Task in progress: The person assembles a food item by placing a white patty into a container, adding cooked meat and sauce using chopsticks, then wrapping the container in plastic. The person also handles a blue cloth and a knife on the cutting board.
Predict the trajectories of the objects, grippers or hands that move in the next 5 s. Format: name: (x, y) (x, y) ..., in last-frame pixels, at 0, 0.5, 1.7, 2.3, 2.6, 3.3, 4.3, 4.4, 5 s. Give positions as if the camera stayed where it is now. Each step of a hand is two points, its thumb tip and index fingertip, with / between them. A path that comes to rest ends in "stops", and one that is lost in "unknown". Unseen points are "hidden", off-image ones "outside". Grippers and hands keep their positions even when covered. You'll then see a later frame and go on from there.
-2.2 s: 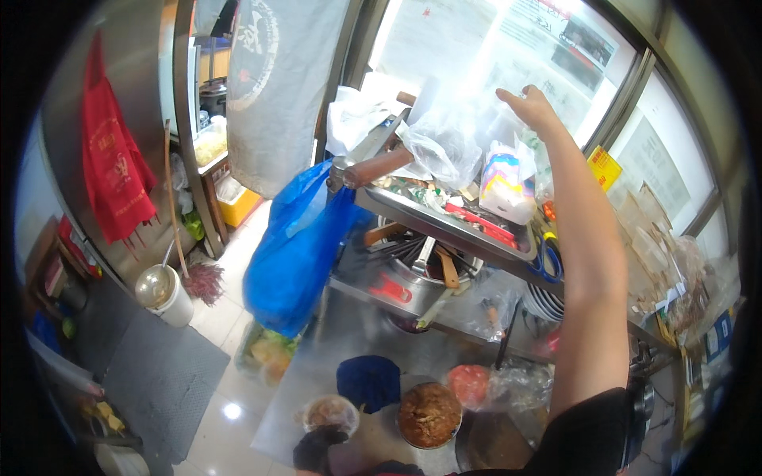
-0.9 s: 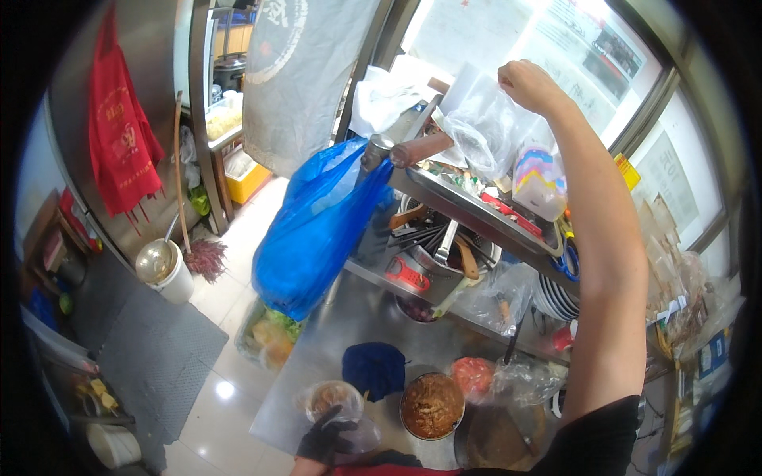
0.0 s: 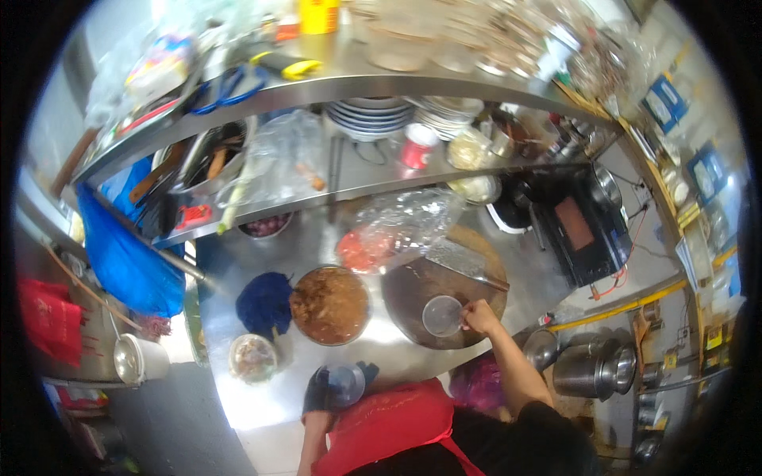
small clear plastic container: (343, 383) (402, 364) stops
pair of long wooden chopsticks: hidden hidden (260, 355) (251, 342) (220, 358) (259, 366) (284, 349) (282, 353) (292, 351)
left hand: (340, 390)/(327, 368) (381, 358)/(372, 359) (275, 382)/(282, 379) (270, 380)/(273, 377) (281, 389)/(279, 384) (261, 365)/(252, 365) (273, 394)/(278, 397) (267, 392)/(276, 396) (284, 396)/(288, 396)
right hand: (460, 312)/(460, 318) (508, 137)/(500, 125) (299, 358)/(288, 353) (283, 354)/(278, 351) (257, 362)/(246, 361) (309, 335)/(304, 329) (304, 331)/(303, 335) (298, 338)/(298, 342) (316, 326)/(314, 333)

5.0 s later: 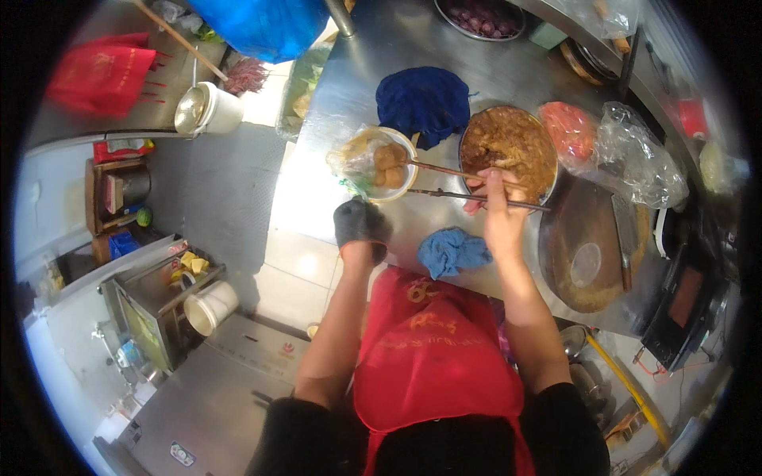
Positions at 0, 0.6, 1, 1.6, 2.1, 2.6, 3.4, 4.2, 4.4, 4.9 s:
pair of long wooden chopsticks: (474, 187) (454, 169) (451, 172) (467, 192) (554, 279) (595, 226) (596, 240) stops
white bowl covered with plastic wrap: (380, 164) (380, 164) (380, 164) (380, 164) (380, 164) (380, 164) (364, 142) (301, 72) (316, 69) (251, 122)
round brown meatball: (394, 177) (394, 177) (393, 177) (390, 181) (512, 263) (512, 278) stops
left hand: (370, 214)/(376, 216) (368, 200)/(374, 205) (366, 199)/(373, 204) (359, 201)/(368, 209) (363, 211)/(368, 210) (351, 166)/(345, 160) (397, 192)/(396, 176) (354, 206)/(348, 193) (349, 204)/(340, 189) (239, 155)/(224, 143)
right hand: (494, 170)/(480, 174) (461, 152)/(450, 159) (460, 154)/(451, 163) (497, 174)/(485, 181) (577, 270)/(571, 272) (598, 257)/(596, 241) (403, 138)/(413, 146) (308, 54)/(308, 51) (330, 53)/(329, 49) (283, 109)/(283, 112)

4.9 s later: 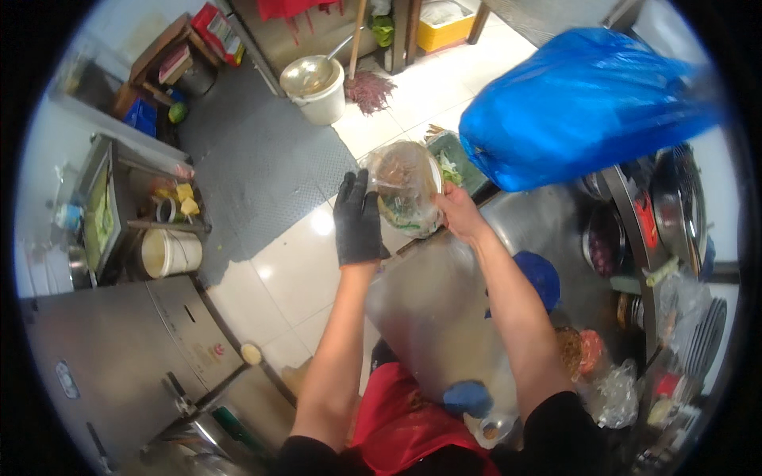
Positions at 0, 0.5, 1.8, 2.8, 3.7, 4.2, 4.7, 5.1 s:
white bowl covered with plastic wrap: (406, 184) (462, 321) (471, 315) stops
white bun in clear plastic bag: hidden hidden hidden hidden hidden (586, 473) (583, 471) outside
left hand: (374, 206)/(371, 181) (428, 313)/(434, 301) (444, 387)/(448, 389) (509, 435)/(509, 431) (505, 458)/(510, 452) (497, 446)/(496, 441) (478, 450)/(485, 443) (486, 457)/(496, 449)
right hand: (432, 195)/(427, 196) (467, 331)/(463, 336) (520, 463)/(522, 463) outside outside (577, 473)/outside (574, 474)/(578, 471) outside

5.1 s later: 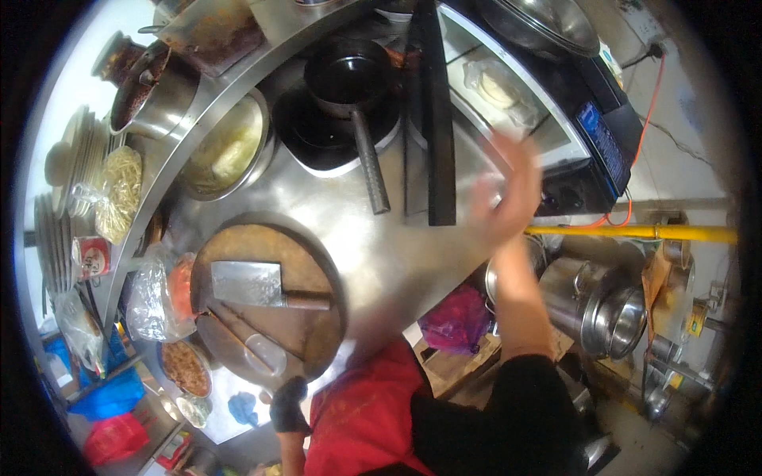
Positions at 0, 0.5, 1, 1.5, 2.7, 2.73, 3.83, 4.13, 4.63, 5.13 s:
clear round plastic lid: (264, 356) (264, 356) (264, 356) (273, 361) (220, 470) (218, 470) (119, 404) (89, 335) (80, 249) (71, 239)
small clear plastic container: (266, 392) (266, 392) (266, 392) (262, 394) (223, 470) (221, 470) (120, 406) (90, 337) (81, 250) (73, 240)
round brown meatball: (265, 396) (265, 396) (265, 396) (265, 396) (232, 451) (230, 451) (127, 391) (99, 323) hidden hidden
left hand: (305, 400)/(300, 383) (309, 397)/(310, 380) (306, 420)/(294, 406) (260, 389)/(260, 389) (244, 473)/(240, 468) (241, 473)/(237, 468) (159, 436)/(162, 434) (143, 415)/(147, 414) (137, 401)/(141, 403) (142, 405)/(144, 406)
right hand: (480, 171)/(486, 143) (536, 211)/(535, 220) (472, 202)/(460, 189) (312, 360)/(307, 359) (223, 451)/(221, 450) (221, 451)/(220, 450) (120, 394)/(120, 392) (94, 329)/(95, 327) (85, 240)/(88, 238) (99, 277)/(101, 283)

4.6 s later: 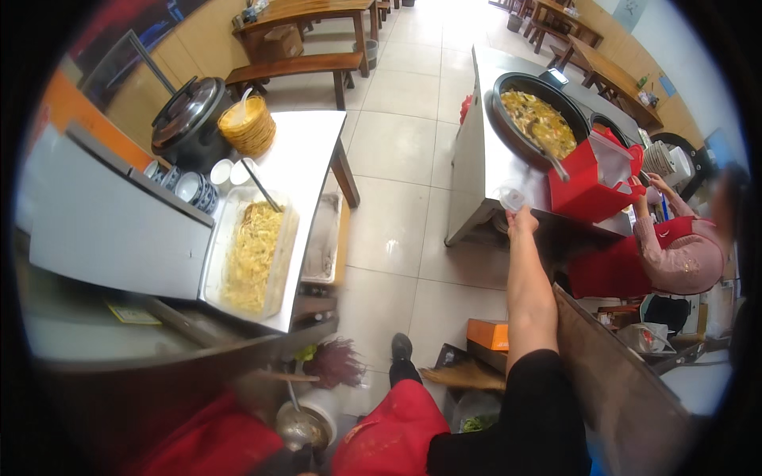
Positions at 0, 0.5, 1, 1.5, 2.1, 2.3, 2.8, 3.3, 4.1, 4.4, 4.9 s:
clear round plastic lid: (512, 198) (518, 166) hidden hidden hidden hidden hidden hidden hidden hidden hidden
small clear plastic container: (512, 201) (518, 170) hidden hidden hidden hidden hidden hidden hidden hidden hidden
left hand: (319, 441)/(319, 443) (320, 448)/(317, 447) outside/(355, 468) outside outside outside outside outside outside outside/(615, 471) (616, 464)/(620, 456)
right hand: (523, 201)/(519, 204) (479, 258)/(468, 263) (422, 468)/(424, 466) outside outside outside outside (627, 468)/(624, 466) (663, 418)/(668, 412) (653, 439)/(668, 425) (671, 416)/(668, 421)

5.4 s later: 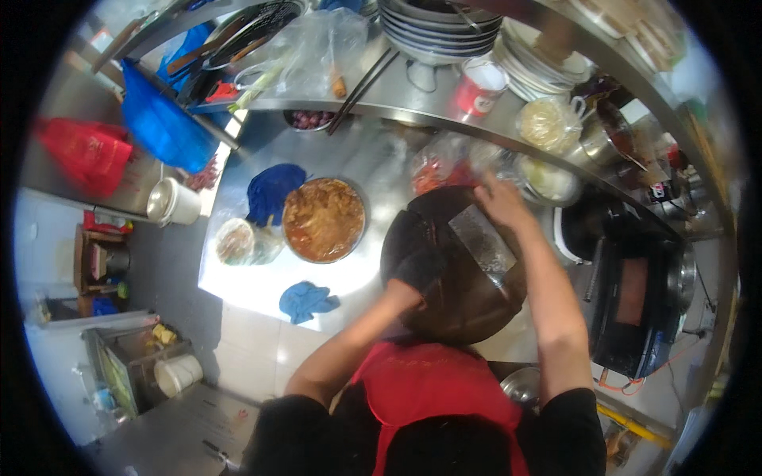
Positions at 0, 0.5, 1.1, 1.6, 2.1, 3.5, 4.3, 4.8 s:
pair of long wooden chopsticks: (443, 276) (443, 276) (444, 241) stops
black microwave door: (630, 293) (630, 293) (630, 293) (630, 293) (630, 293) (619, 285) (609, 265) (609, 265)
white bun in clear plastic bag: hidden hidden hidden hidden hidden (625, 290) (617, 304) (611, 315)
left hand: (420, 286)/(431, 261) (373, 341)/(378, 313) (400, 322)/(411, 309) (433, 312)/(440, 305) (439, 320)/(433, 312) (448, 301)/(459, 319) (429, 327)/(441, 331) (476, 333)/(475, 329)
right hand: (480, 189)/(485, 170) (443, 313)/(462, 284) (441, 276)/(452, 258) (581, 353)/(572, 354) (594, 345)/(583, 345) (576, 345)/(577, 346) (618, 278)/(621, 268) (610, 328)/(609, 329)

